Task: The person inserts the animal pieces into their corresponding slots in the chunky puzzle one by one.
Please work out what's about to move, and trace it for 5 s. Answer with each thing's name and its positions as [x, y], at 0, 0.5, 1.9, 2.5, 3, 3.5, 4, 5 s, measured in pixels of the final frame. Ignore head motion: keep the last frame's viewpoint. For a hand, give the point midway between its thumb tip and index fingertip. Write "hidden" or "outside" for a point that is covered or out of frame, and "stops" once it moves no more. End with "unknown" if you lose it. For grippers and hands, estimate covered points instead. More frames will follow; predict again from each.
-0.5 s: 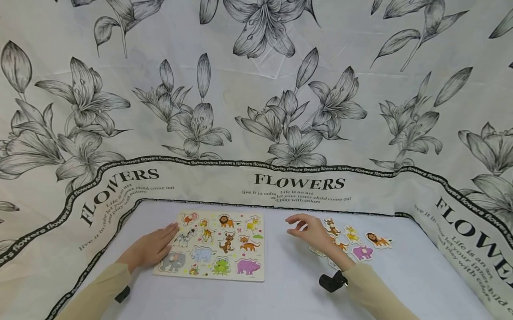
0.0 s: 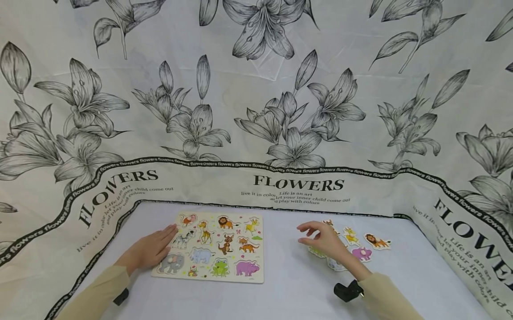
right hand: [306, 233] [318, 233] [340, 250] [343, 255] stops

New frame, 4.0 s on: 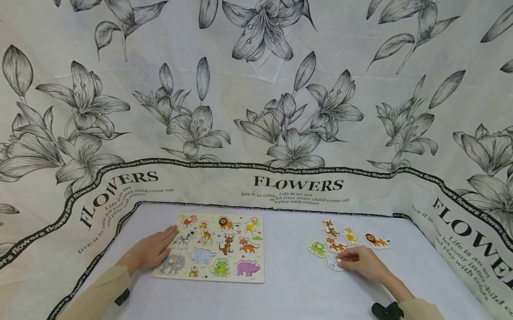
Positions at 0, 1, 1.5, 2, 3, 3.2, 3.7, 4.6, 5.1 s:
light blue elephant puzzle piece: [336, 262] [335, 259] [322, 257] [308, 255] [275, 257] [271, 257] [256, 256] [234, 255] [223, 254]
right hand: [343, 260] [343, 258] [331, 254] [317, 252] [285, 254] [280, 254] [266, 254] [244, 252] [234, 251]

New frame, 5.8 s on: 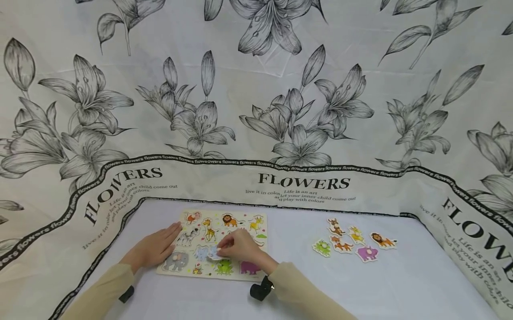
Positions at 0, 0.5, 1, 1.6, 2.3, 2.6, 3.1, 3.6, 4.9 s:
light blue elephant puzzle piece: [214, 253] [207, 253] stops
right hand: [226, 250] [219, 248] [215, 249] [212, 251] [213, 252] [214, 253] [222, 251] [238, 246] [284, 243]

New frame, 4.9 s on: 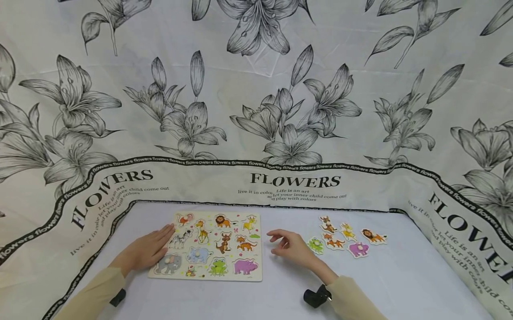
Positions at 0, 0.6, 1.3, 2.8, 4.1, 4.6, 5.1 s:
green frog puzzle piece: [315, 245] [315, 245] [315, 245] [313, 245] [303, 248] [295, 251] [284, 253]
right hand: [277, 242] [298, 241] [320, 241] [321, 243] [311, 244] [303, 246] [291, 247]

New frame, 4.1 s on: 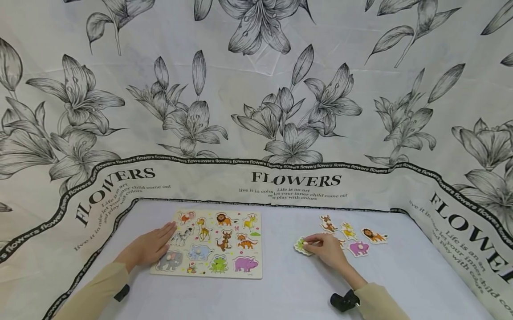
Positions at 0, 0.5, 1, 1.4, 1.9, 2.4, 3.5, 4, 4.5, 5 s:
green frog puzzle piece: [303, 246] [295, 249] [284, 251] [271, 251] [256, 253] [243, 256] [223, 260] [220, 262] stops
right hand: [311, 242] [303, 245] [292, 245] [279, 247] [265, 249] [251, 252] [232, 257] [230, 258] [227, 259] [226, 261]

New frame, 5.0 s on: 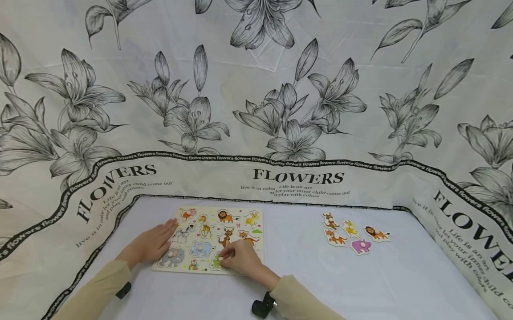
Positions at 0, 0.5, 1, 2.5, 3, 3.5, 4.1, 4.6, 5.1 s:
right hand: [228, 258] [228, 259] [228, 259] [265, 261] [293, 255] [325, 248] [342, 242] [347, 235] [345, 232]

